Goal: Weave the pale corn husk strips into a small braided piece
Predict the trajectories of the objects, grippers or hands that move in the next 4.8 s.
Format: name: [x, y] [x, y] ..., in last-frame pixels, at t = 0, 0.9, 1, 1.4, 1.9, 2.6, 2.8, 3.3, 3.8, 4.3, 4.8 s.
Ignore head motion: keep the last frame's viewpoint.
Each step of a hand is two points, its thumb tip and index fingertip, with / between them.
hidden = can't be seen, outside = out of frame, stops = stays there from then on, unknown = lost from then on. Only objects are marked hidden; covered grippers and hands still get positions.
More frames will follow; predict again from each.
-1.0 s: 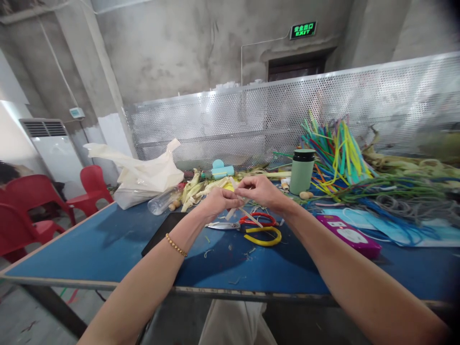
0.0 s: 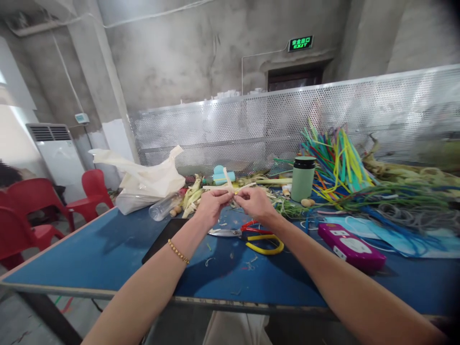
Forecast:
pale corn husk strip braid: [233, 194] [230, 191] [233, 193] [235, 194] [233, 195] [237, 197] [236, 196] [237, 196] [239, 202] [238, 201] [238, 205]
left hand: [238, 195]/[234, 194] [232, 188]/[229, 188] [235, 191]/[233, 190] [239, 192]/[237, 194] [240, 191]/[234, 197] [241, 195]/[239, 201] [241, 194]/[237, 199] [243, 199]/[236, 204] [244, 207]/[240, 209] [245, 204]/[240, 208] [248, 213]/[243, 215]
right hand: [236, 196]/[239, 205] [232, 193]/[237, 203] [234, 189]/[237, 198] [238, 191]/[239, 196] [238, 192]/[239, 197] [238, 191]/[240, 196] [237, 192]/[238, 196] [238, 191]/[240, 195] [248, 182]/[246, 183] [239, 197]/[240, 201] [240, 201]/[238, 204]

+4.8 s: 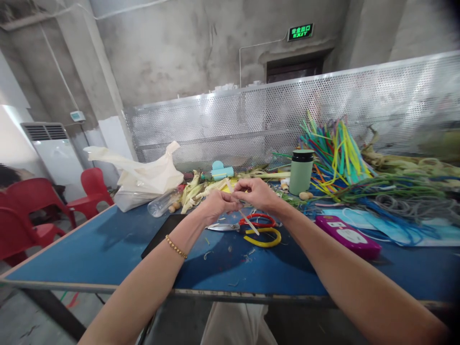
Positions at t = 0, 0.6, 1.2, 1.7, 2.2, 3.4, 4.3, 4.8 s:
pale corn husk strip braid: [235, 199] [234, 199] [233, 189] [235, 193] [237, 195] [231, 191] stops
left hand: [246, 207]/[240, 209] [247, 209]/[239, 209] [236, 183]/[234, 194] [244, 196]/[237, 201] [244, 197]/[236, 205] [236, 188]/[234, 193] [234, 187]/[232, 189] [235, 186]/[231, 193]
right hand: [237, 195]/[235, 199] [234, 192]/[233, 194] [235, 185]/[237, 191] [236, 187]/[240, 193] [237, 189]/[241, 195] [230, 194]/[234, 197] [233, 183]/[238, 188] [232, 184]/[237, 190]

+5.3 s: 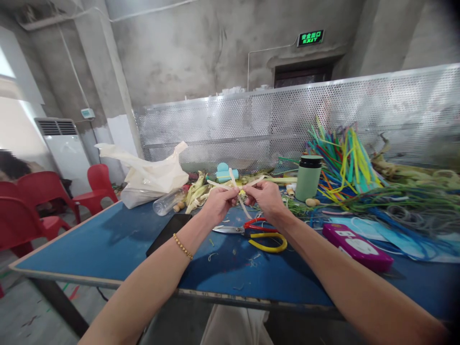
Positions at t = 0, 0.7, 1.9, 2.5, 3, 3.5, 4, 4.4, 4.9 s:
left hand: [243, 191]/[239, 195] [238, 182]/[239, 189] [245, 200]/[242, 201] [248, 197]/[239, 206] [250, 201]/[243, 207] [247, 200]/[242, 199] [249, 207]/[246, 208] [251, 201]/[244, 203] [251, 206]/[245, 208]
right hand: [242, 187]/[245, 193] [242, 185]/[246, 191] [243, 192]/[245, 194] [241, 191]/[244, 196] [241, 193]/[244, 198] [242, 189]/[247, 196] [243, 196]/[243, 199] stops

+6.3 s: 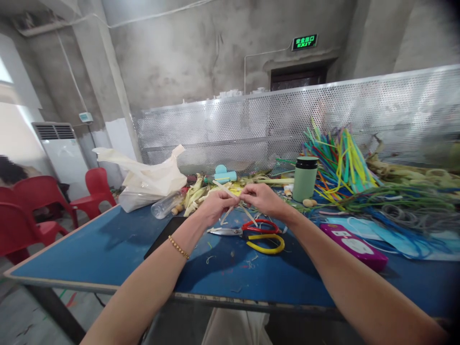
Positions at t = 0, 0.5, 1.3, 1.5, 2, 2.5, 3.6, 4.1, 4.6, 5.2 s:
pale corn husk strip braid: [239, 199] [238, 199] [232, 188] [234, 191] [234, 192] [234, 191] [235, 191] stops
left hand: [242, 200]/[238, 204] [241, 203]/[239, 205] [233, 191]/[231, 187] [237, 192]/[234, 189] [238, 192]/[236, 192] [235, 189]/[235, 194] [238, 189]/[235, 195] [239, 190]/[236, 196] [239, 192]/[236, 194] [240, 194]/[238, 196]
right hand: [242, 197]/[243, 202] [242, 196]/[243, 201] [245, 184]/[244, 187] [234, 192]/[235, 195] [234, 194]/[236, 196] [234, 192]/[237, 195] [236, 187]/[238, 191] [237, 188]/[239, 194] stops

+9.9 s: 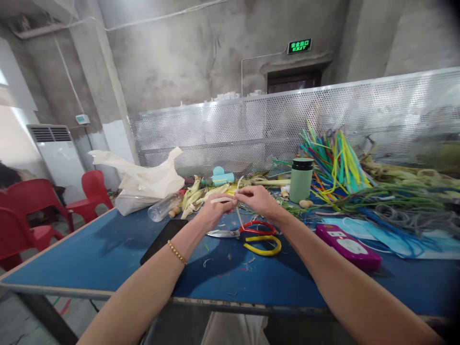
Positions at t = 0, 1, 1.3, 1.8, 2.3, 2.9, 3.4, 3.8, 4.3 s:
left hand: [239, 202]/[238, 205] [238, 207]/[236, 208] [243, 209]/[236, 214] [246, 205]/[237, 214] [245, 209]/[236, 213] [239, 198]/[236, 204] [241, 201]/[238, 208] [241, 203]/[239, 206] [235, 197]/[235, 199]

